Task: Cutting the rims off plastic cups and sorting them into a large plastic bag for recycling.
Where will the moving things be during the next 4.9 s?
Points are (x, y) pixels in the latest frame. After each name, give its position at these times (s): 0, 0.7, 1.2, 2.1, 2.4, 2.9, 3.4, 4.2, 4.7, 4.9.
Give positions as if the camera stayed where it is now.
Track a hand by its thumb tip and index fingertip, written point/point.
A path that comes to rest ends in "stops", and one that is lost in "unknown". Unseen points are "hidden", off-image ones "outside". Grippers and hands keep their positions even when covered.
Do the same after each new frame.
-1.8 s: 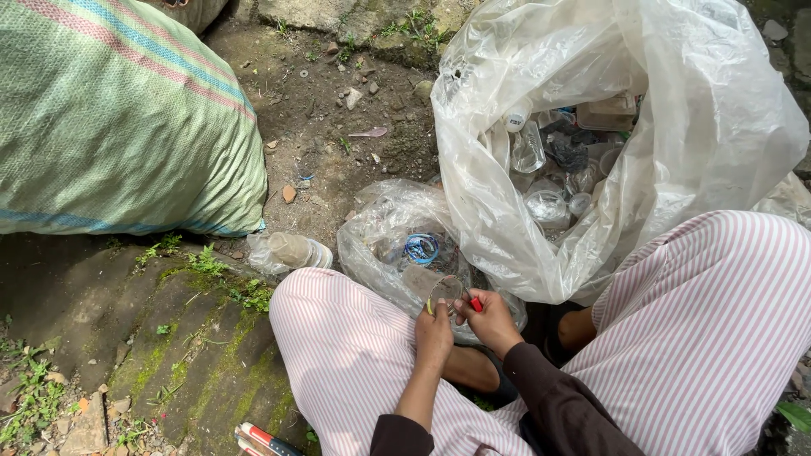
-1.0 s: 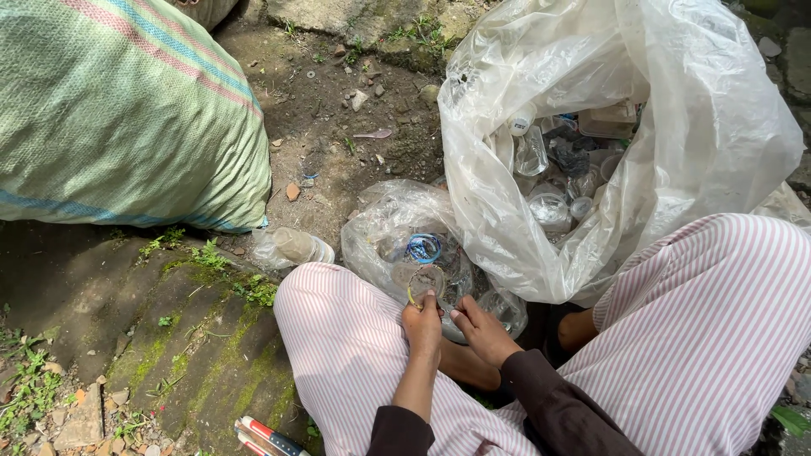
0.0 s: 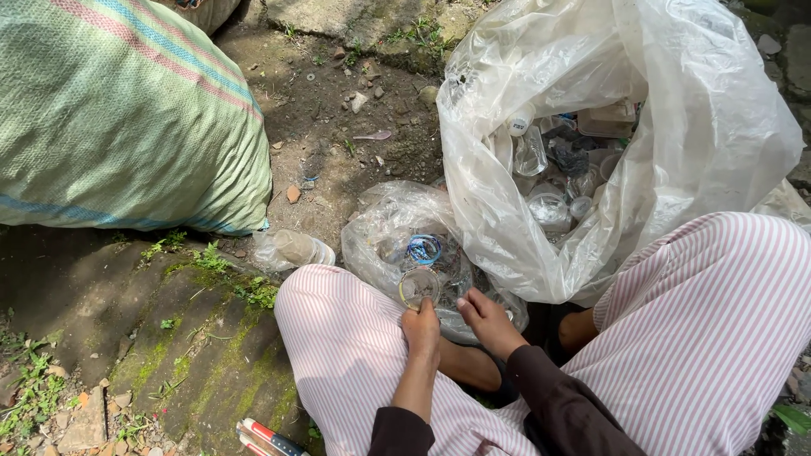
clear plastic cup with yellow rim: (419, 286) (423, 291) (425, 292) (412, 288) (414, 291) (420, 288) (428, 291) (442, 291) (425, 283) (423, 287)
left hand: (427, 299)/(433, 316) (434, 303)/(431, 316) (438, 304)/(429, 317) (429, 295)/(438, 312) (435, 301)/(442, 321) (432, 298)/(430, 318) (443, 304)/(431, 320) (454, 305)/(450, 326) (432, 298)/(441, 317) (429, 299)/(433, 316)
right hand: (461, 301)/(464, 314) (453, 312)/(460, 322) (460, 309)/(467, 320) (458, 315)/(463, 327) (463, 311)/(470, 318) (463, 307)/(467, 328) (462, 313)/(469, 321) (465, 303)/(468, 310) (465, 302)/(464, 325) (454, 317)/(464, 329)

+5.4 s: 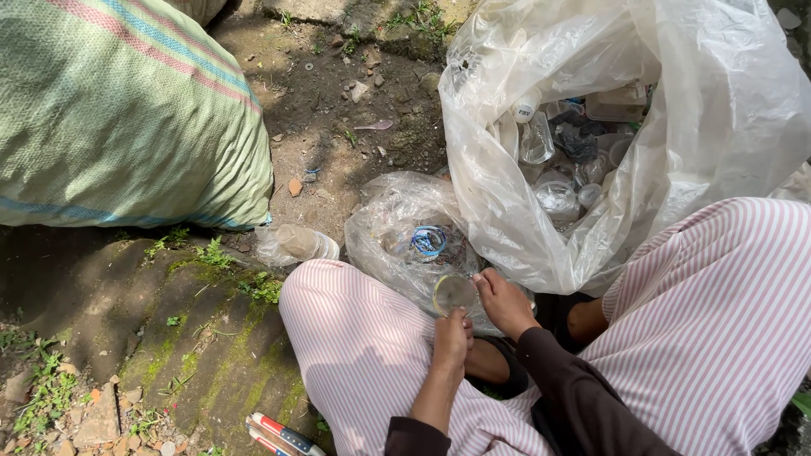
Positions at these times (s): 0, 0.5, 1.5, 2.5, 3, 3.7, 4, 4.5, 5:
clear plastic cup with yellow rim: (452, 294) (440, 280) (420, 277) (446, 290) (437, 282) (421, 281) (455, 296) (440, 279) (423, 279)
red utility knife: (499, 293) (483, 304) (488, 317) (505, 304) (484, 305) (486, 320) (502, 288) (485, 298) (488, 297)
left hand: (463, 299)/(465, 319) (450, 289)/(456, 313) (431, 288)/(438, 302) (455, 310)/(450, 321) (457, 285)/(462, 315) (429, 287)/(429, 308) (465, 307)/(455, 327) (453, 278)/(457, 297) (432, 286)/(440, 291)
right hand: (478, 276)/(481, 291) (455, 294)/(460, 301) (462, 301)/(470, 314) (477, 277)/(482, 288) (459, 287)/(460, 294) (453, 309)/(462, 312) (477, 275)/(484, 281) (458, 290)/(463, 299) (463, 292)/(472, 295)

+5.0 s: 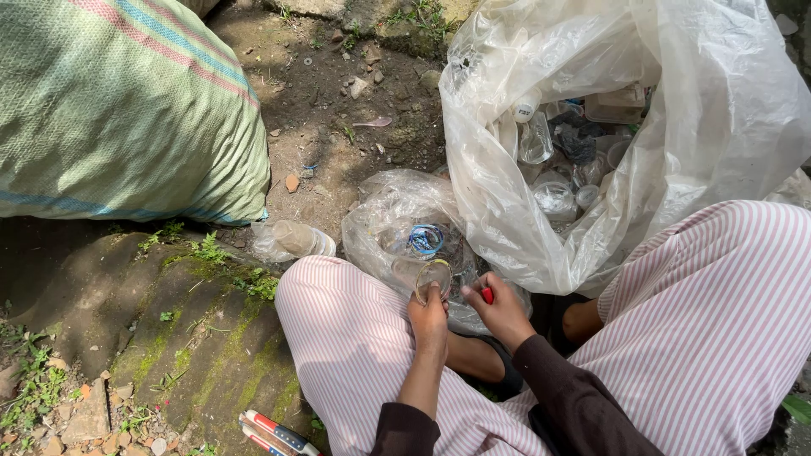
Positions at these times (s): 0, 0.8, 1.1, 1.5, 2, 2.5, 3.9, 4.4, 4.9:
clear plastic cup with yellow rim: (424, 279) (434, 280) (440, 286) (444, 290) (440, 279) (421, 274) (430, 280) (437, 280) (420, 279)
red utility knife: (489, 298) (493, 312) (497, 303) (497, 291) (482, 317) (484, 314) (480, 301) (486, 293) (490, 316)
left hand: (433, 286)/(440, 291) (450, 299)/(442, 302) (456, 305)/(438, 307) (452, 309)/(436, 310) (449, 280)/(456, 295) (432, 285)/(427, 292) (445, 292)/(432, 301) (449, 293)/(444, 301) (440, 289)/(433, 297)
right hand: (465, 293)/(473, 296) (462, 301)/(473, 299) (467, 297)/(475, 292) (472, 289)/(480, 286) (453, 293)/(460, 302) (456, 300)/(462, 309) (465, 285)/(466, 300) (463, 291)/(467, 292) (460, 303)/(469, 307)

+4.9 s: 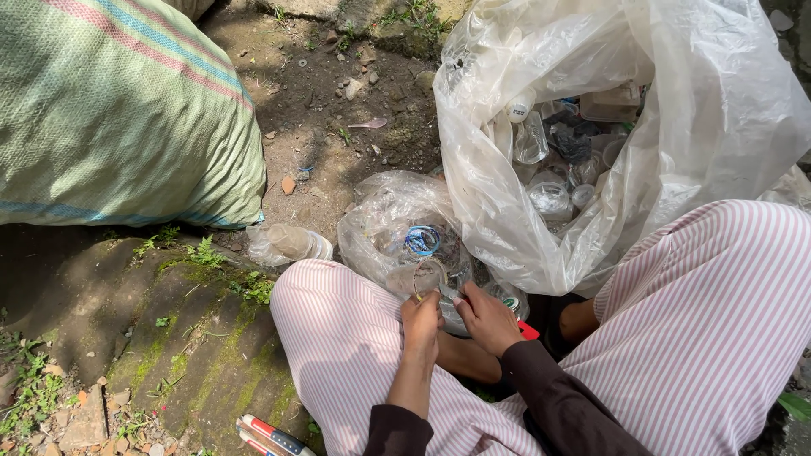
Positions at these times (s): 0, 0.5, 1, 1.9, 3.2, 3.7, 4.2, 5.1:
clear plastic cup with yellow rim: (418, 279) (439, 284) (429, 277) (427, 284) (449, 282) (447, 288) (427, 278) (417, 273)
red utility knife: (488, 315) (493, 294) (479, 301) (489, 316) (492, 288) (488, 293) (487, 302) (484, 315)
left hand: (438, 289)/(431, 297) (453, 298)/(439, 306) (445, 288)/(444, 293) (445, 301)/(434, 302) (444, 296)/(437, 303) (433, 290)/(438, 264) (427, 289)/(426, 282) (431, 278)/(418, 280)
right hand: (458, 302)/(467, 306) (471, 278)/(473, 285) (474, 277)/(462, 290) (457, 300)/(463, 308) (469, 286)/(473, 282) (465, 287)/(471, 288) (458, 286)/(460, 279) (455, 304)/(460, 306)

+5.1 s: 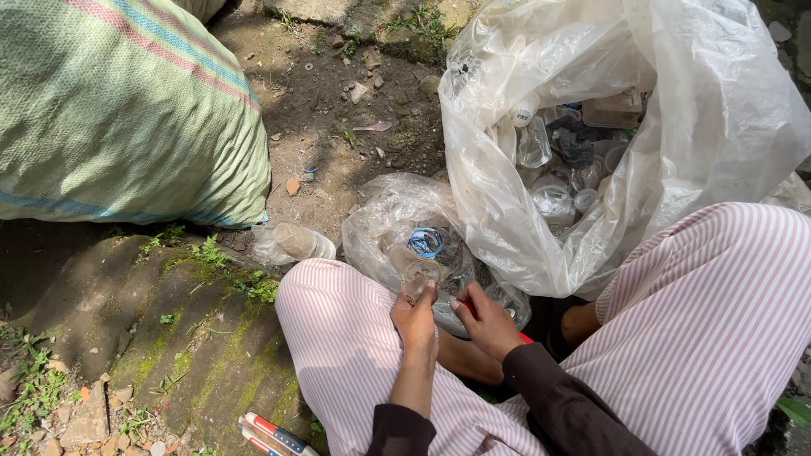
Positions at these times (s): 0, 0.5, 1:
red utility knife: (485, 317) (488, 316) (482, 299)
left hand: (432, 280)/(419, 281) (431, 286)/(430, 290) (437, 297)/(435, 303)
right hand: (456, 305)/(461, 308) (457, 307)/(465, 304) (468, 280)/(470, 293)

